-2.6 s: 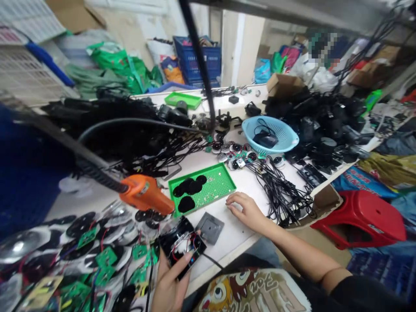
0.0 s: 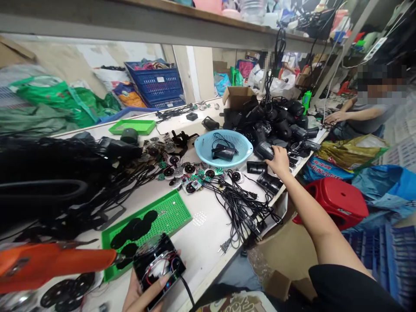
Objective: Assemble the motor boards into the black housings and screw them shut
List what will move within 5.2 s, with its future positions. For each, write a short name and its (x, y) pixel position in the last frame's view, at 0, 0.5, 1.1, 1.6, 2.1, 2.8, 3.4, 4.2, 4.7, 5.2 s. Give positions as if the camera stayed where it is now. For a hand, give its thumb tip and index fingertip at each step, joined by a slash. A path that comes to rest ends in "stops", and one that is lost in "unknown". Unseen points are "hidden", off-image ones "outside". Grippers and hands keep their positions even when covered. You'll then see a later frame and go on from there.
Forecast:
black housing half with motor board and cord: (158, 270) (154, 273) outside outside outside outside outside outside outside outside
black housing cover half: (265, 151) (208, 217) (135, 284) (135, 274) (132, 290) (118, 310) outside outside outside outside
left hand: (170, 270)/(154, 246) (165, 282)/(135, 257) outside/(77, 305) outside outside/(77, 309) outside outside outside unknown
right hand: (267, 159)/(271, 146) (214, 232)/(211, 216) outside/(145, 262) (144, 280)/(142, 271) outside/(135, 268) outside/(123, 281) outside/(128, 280) unknown

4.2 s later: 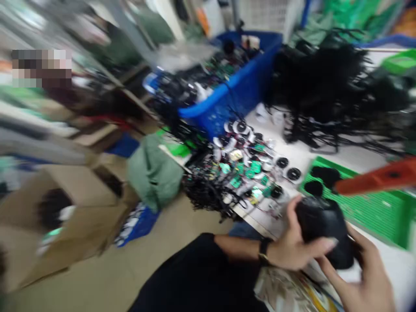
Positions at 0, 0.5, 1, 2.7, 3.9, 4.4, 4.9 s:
black housing half with motor board and cord: (312, 231) (309, 231) (305, 231) hidden hidden (303, 226) (301, 218)
black housing cover half: (326, 232) (322, 232) (318, 231) hidden hidden (310, 228) (307, 218)

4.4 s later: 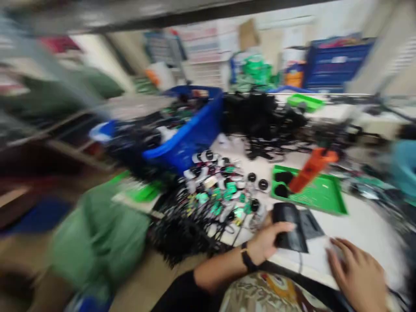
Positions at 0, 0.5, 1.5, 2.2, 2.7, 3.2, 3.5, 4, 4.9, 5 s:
black housing half with motor board and cord: (285, 227) (281, 220) (281, 220) (286, 232) (301, 255) (318, 247) (321, 246) (291, 220) (284, 226) (280, 225)
black housing cover half: (290, 225) (285, 218) (284, 218) (289, 230) (306, 259) (323, 249) (327, 248) (294, 220) (288, 225) (284, 225)
left hand: (295, 225)/(294, 215) (286, 212)/(287, 211) (283, 212)/(280, 209) (297, 240)/(280, 217) (316, 291)/(293, 237) (338, 271)/(312, 219) (345, 282)/(308, 219) (290, 215)/(297, 220) (290, 226)/(283, 215) (285, 225)/(279, 214)
right hand: (327, 248)/(327, 239) (333, 255)/(332, 243) (303, 240)/(301, 250) (328, 240)/(316, 226) (323, 258)/(299, 239) (336, 250)/(318, 228) (339, 241)/(318, 229) (330, 225)/(301, 210) (323, 238)/(310, 226) (332, 230)/(319, 220)

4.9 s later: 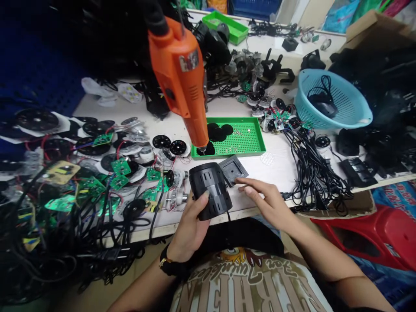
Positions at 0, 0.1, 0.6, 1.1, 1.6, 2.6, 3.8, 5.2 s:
black housing half with motor board and cord: (206, 192) (204, 192) (203, 197) (201, 201) (201, 194) (200, 193) (201, 193) (212, 203)
black housing cover half: (211, 190) (208, 190) (207, 194) (205, 199) (205, 192) (203, 190) (205, 190) (216, 200)
orange electric screwdriver: (183, 82) (183, 82) (183, 82) (213, 82) (229, 174) (226, 205) (260, 220) hidden
left hand: (208, 192)/(209, 179) (204, 192)/(206, 179) (204, 200)/(202, 183) (202, 204)/(201, 186) (193, 194)/(200, 180) (207, 191)/(199, 185) (211, 194)/(200, 184) (228, 205)/(211, 187)
right hand: (244, 189)/(235, 180) (252, 177)/(243, 171) (221, 147)/(228, 120) (188, 122)/(197, 92) (228, 164)/(222, 153) (227, 191)/(228, 188) (228, 210)/(222, 199) (224, 197)/(220, 181)

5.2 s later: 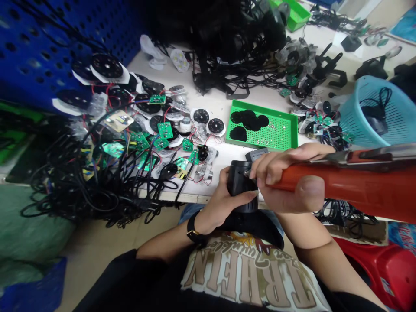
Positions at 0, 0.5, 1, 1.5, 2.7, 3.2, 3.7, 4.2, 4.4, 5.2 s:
black housing half with motor board and cord: (239, 186) (240, 188) (228, 181) (228, 186) (231, 188) (232, 190) (230, 184) (256, 186) (262, 187) (272, 162)
black housing cover half: (243, 185) (244, 187) (232, 182) (232, 188) (235, 190) (235, 192) (234, 186) (260, 186) (265, 186) (276, 159)
orange electric screwdriver: (351, 182) (366, 184) (316, 86) (348, 72) (321, 77) (307, 84) (314, 90) (366, 102) (403, 109) outside
left hand: (256, 192)/(239, 171) (255, 193)/(242, 172) (241, 187)/(235, 169) (236, 199)/(234, 174) (236, 213)/(234, 173) (233, 218)/(232, 174) (237, 204)/(234, 172) (262, 216)/(259, 162) (267, 214)/(268, 159) (279, 183)/(277, 147)
right hand: (309, 178)/(304, 163) (357, 180)/(363, 135) (279, 92)/(280, 93) (303, 82)/(301, 84) (286, 87)/(284, 88) (271, 103)/(270, 98) (302, 94)/(295, 89) (350, 95)/(322, 103) (375, 107)/(344, 113) (376, 81)/(349, 81)

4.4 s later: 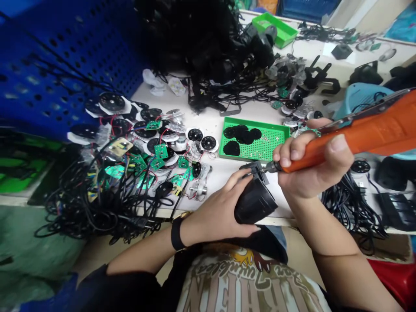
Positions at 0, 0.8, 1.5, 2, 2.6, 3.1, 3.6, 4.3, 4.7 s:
black housing half with motor board and cord: (252, 203) (263, 176) (257, 196) (245, 196) (233, 194) (237, 192) (237, 192) (235, 191) (229, 190)
black housing cover half: (255, 202) (268, 173) (260, 194) (249, 195) (237, 192) (241, 189) (241, 189) (238, 189) (233, 188)
orange electric screwdriver: (358, 135) (388, 97) outside (365, 181) (309, 226) (298, 240) (299, 256) (298, 245) hidden
left hand: (258, 232)/(258, 174) (270, 198)/(269, 160) (260, 227)/(265, 173) (259, 216)/(251, 184) (230, 190)/(236, 169) (245, 192)/(239, 171) (244, 192)/(242, 175) (238, 189)/(237, 173) (229, 188)/(229, 170)
right hand: (333, 132)/(310, 136) (341, 103)/(322, 101) (371, 135)/(337, 146) outside/(406, 139) (358, 241)/(321, 202) (313, 247)/(287, 219) (298, 264)/(278, 230) (296, 255)/(280, 220) unknown

